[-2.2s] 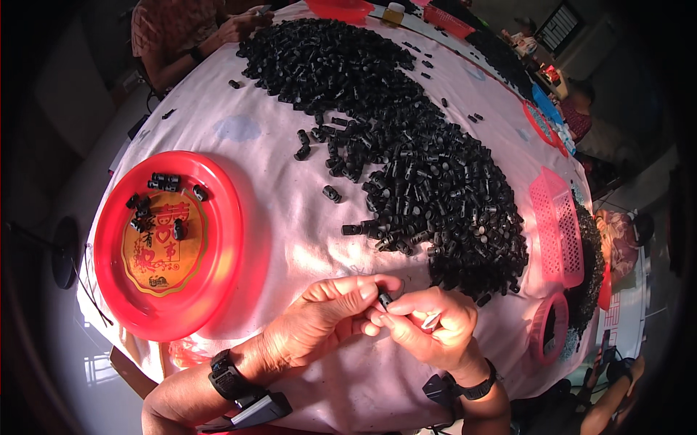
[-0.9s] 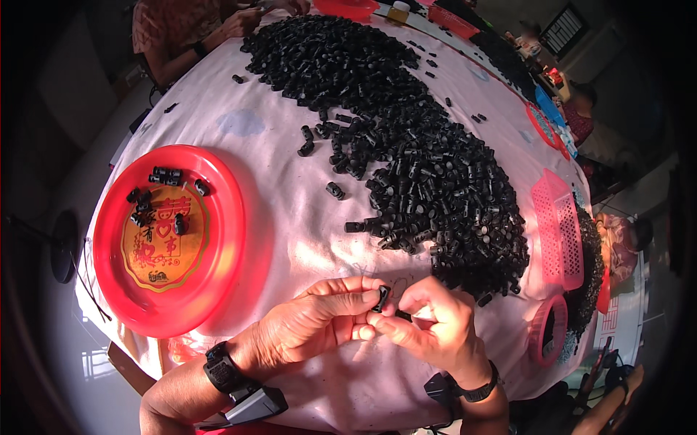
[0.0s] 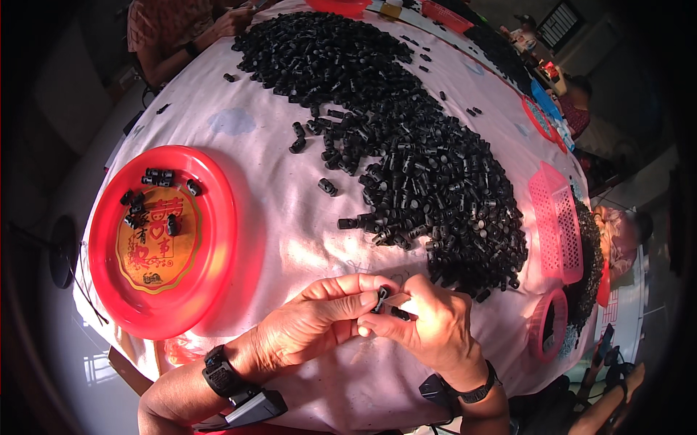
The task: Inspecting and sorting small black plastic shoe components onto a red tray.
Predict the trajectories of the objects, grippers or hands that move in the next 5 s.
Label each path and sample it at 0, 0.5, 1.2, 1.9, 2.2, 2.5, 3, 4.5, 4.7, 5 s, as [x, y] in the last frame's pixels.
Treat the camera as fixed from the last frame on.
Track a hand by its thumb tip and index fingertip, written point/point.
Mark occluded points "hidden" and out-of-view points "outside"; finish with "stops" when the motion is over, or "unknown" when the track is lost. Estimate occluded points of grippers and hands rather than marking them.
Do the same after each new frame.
small metal trimming blade: [397, 299] [393, 300] [394, 299] [391, 299] [391, 299] [391, 299] [393, 298] [416, 316] [403, 304] [399, 302]

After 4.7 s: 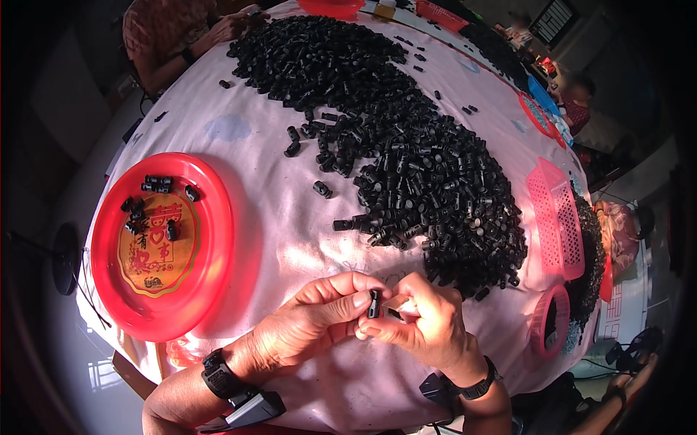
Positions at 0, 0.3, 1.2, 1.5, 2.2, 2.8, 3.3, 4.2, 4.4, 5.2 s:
small black plastic shoe component: [394, 313] [395, 315] hidden hidden hidden [397, 307] [391, 313] [371, 297] stops
small metal trimming blade: [400, 303] [396, 302] [421, 308] [420, 305] [422, 313] [405, 293] [409, 305] [420, 305] [395, 304] [417, 303]
left hand: [363, 293]/[384, 292] [365, 294]/[389, 290] [369, 294]/[388, 299] [373, 298]/[389, 302] [371, 300]/[387, 305] [125, 221]/[168, 206] [381, 303]/[383, 317] [359, 288]/[380, 288] [363, 287]/[387, 282] [363, 291]/[378, 283]
right hand: [361, 330]/[399, 304] [358, 329]/[399, 307] [381, 306]/[389, 285] [383, 305]/[387, 289] [388, 304]/[383, 293] [402, 314]/[417, 301] [382, 321]/[393, 298] [381, 312]/[394, 302] [368, 321]/[387, 302] [380, 304]/[386, 294]

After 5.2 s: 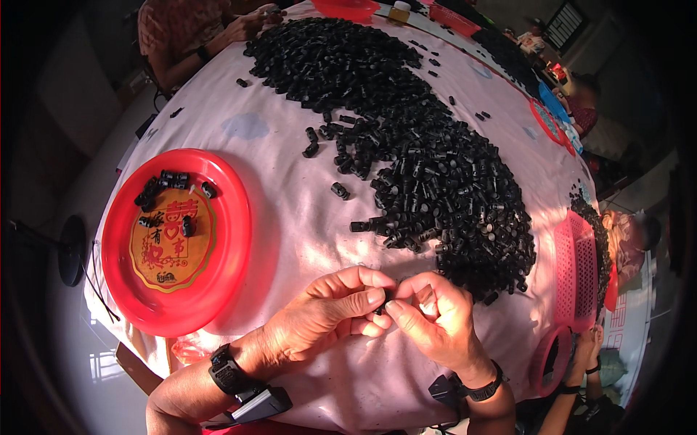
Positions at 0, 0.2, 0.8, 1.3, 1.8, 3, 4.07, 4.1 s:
small metal trimming blade: [428, 304] [422, 308] [424, 314] [432, 309] [438, 309] [437, 308] [426, 319] [427, 319]
left hand: [376, 292]/[390, 284] [372, 288]/[384, 285] [371, 291]/[390, 283] [377, 297]/[394, 292] [371, 287]/[386, 287] [369, 287]/[389, 286] [378, 302]/[397, 299] [377, 302]/[395, 299]
right hand: [392, 305]/[398, 295] [386, 312]/[397, 291] [380, 318]/[395, 291] [388, 316]/[393, 294] [396, 310]/[398, 288] [401, 303]/[401, 284] [383, 320]/[397, 294] [384, 320]/[401, 297]

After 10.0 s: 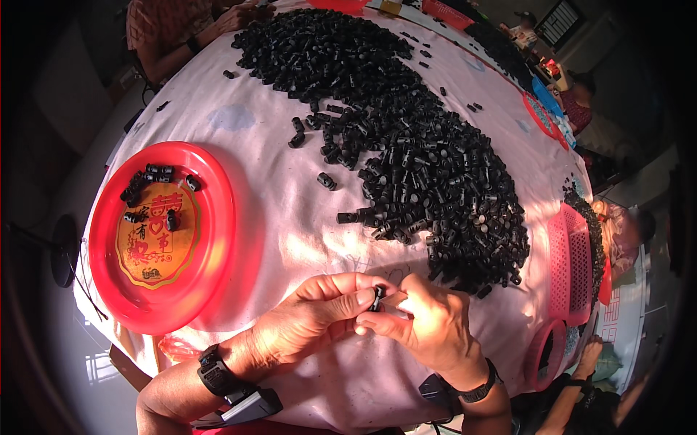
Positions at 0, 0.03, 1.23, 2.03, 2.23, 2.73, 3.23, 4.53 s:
small metal trimming blade: [395, 298] [396, 298] [391, 299] [402, 301] [423, 293] [419, 304] [414, 305] [400, 301]
left hand: [368, 290]/[393, 287] [368, 290]/[392, 286] [367, 291]/[387, 290] [364, 293]/[387, 288] [368, 302]/[388, 295] [363, 288]/[381, 285] [360, 282]/[374, 278] [371, 292]/[391, 286]
right hand: [362, 318]/[396, 298] [361, 318]/[397, 299] [361, 318]/[398, 308] [365, 321]/[403, 306] [383, 298]/[405, 297] [389, 306]/[390, 288] [383, 308]/[384, 291] [362, 323]/[399, 298]

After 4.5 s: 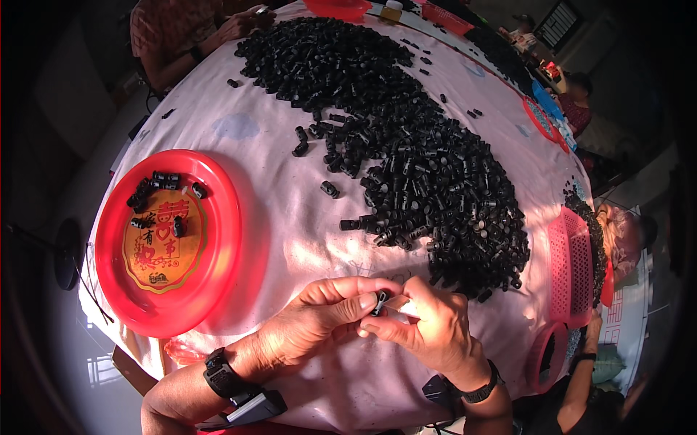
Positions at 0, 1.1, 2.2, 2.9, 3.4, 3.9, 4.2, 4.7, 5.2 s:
small black plastic shoe component: [380, 302] [391, 293] [374, 293] [373, 298] [376, 297] [377, 296] [377, 296] [302, 274] [134, 232]
left hand: [372, 296]/[392, 291] [383, 293]/[403, 286] [363, 288]/[386, 281] [366, 293]/[383, 287] [370, 287]/[388, 284] [370, 292]/[388, 284] [370, 293]/[388, 284] [283, 268]/[304, 257] [123, 240]/[131, 223]
right hand: [363, 326]/[399, 302] [370, 315]/[405, 307] [365, 318]/[397, 306] [365, 313]/[393, 299] [362, 320]/[397, 304] [365, 315]/[397, 302] [367, 314]/[396, 301] [387, 295]/[413, 300] [386, 288]/[406, 293]

